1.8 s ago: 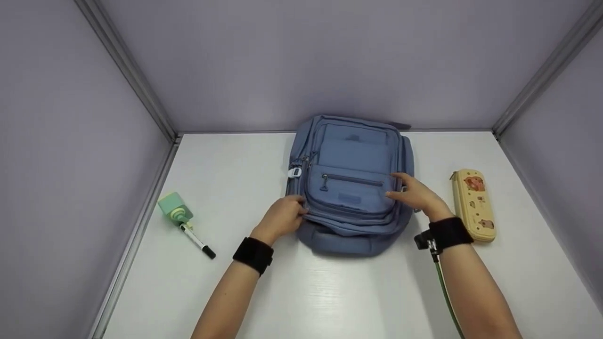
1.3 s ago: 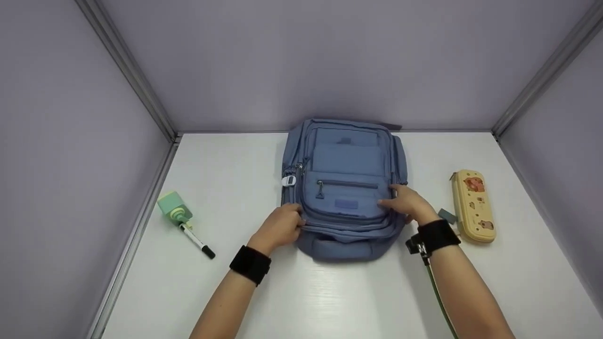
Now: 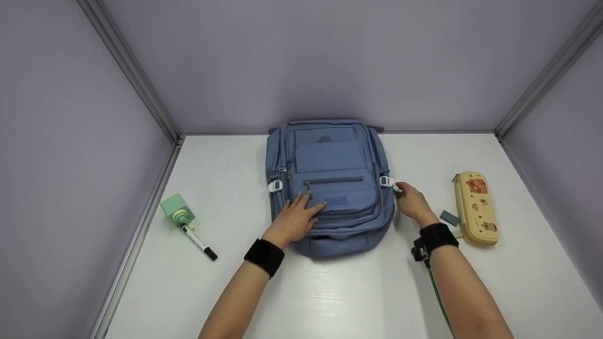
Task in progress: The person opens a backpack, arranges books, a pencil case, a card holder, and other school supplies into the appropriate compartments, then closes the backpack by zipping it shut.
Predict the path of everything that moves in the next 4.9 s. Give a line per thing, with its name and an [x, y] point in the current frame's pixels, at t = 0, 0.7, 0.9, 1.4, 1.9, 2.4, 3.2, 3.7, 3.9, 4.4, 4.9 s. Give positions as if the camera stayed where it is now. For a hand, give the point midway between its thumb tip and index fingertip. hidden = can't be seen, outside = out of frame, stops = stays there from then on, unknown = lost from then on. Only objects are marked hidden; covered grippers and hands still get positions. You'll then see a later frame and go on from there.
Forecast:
right hand: [400, 188] [398, 199] [397, 195] [397, 193] [397, 198] [399, 210] [397, 229] [396, 227] [395, 228] [386, 236] [365, 241]

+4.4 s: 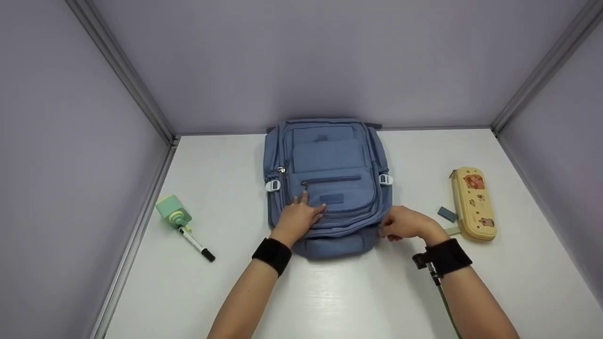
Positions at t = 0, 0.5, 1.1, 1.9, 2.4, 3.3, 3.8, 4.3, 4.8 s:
left hand: [326, 208] [325, 207] [326, 208] [325, 229] [331, 238] [331, 237] [318, 232] [297, 234] [272, 223]
right hand: [385, 234] [364, 239] [335, 244] [344, 235] [337, 241] [341, 228] [344, 223] stops

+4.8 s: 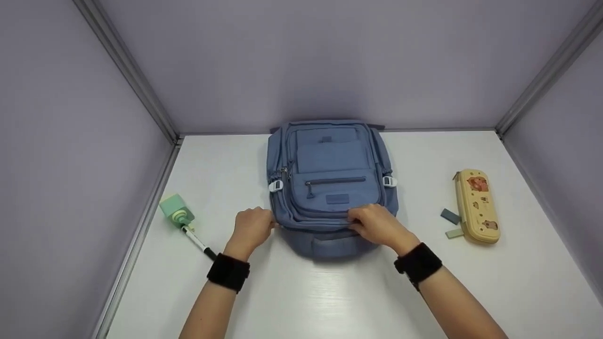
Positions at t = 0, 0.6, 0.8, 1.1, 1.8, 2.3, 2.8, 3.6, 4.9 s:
left hand: [274, 223] [268, 212] [266, 208] [265, 202] [267, 194] [266, 193] [265, 189] [281, 176] [284, 179]

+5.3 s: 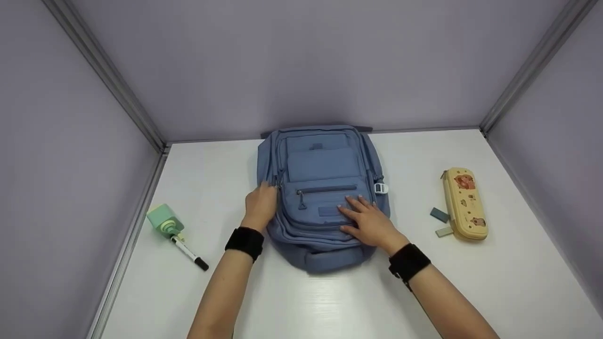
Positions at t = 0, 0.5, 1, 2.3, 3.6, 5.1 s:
left hand: [274, 192] [273, 200] [274, 206] [279, 227] [316, 230] [309, 224]

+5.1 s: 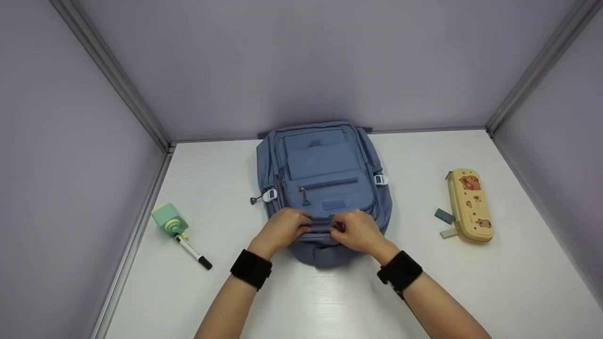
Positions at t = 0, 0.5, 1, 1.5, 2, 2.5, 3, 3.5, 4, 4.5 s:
left hand: [313, 225] [311, 222] [311, 222] [310, 224] [313, 221] [322, 217] [318, 217] [315, 209] stops
right hand: [334, 228] [346, 225] [371, 221] [388, 212] [384, 212] [375, 226] [379, 218] [383, 205] [380, 188] [381, 200]

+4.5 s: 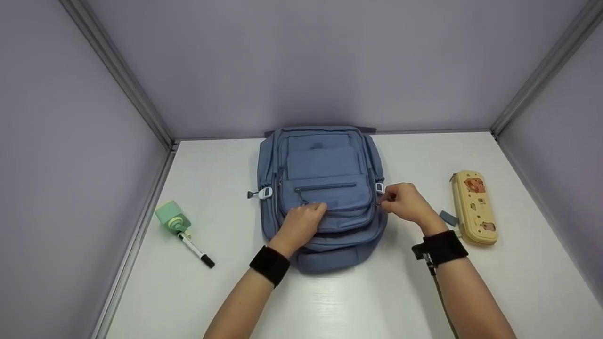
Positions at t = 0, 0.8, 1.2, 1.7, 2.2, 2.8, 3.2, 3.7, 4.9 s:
left hand: [319, 210] [324, 214] [324, 215] [324, 216] [324, 216] [326, 221] [326, 222] [326, 223] [325, 217]
right hand: [385, 201] [389, 181] [380, 195] [381, 200] [382, 194] [382, 188] [380, 180] [379, 175] [344, 197]

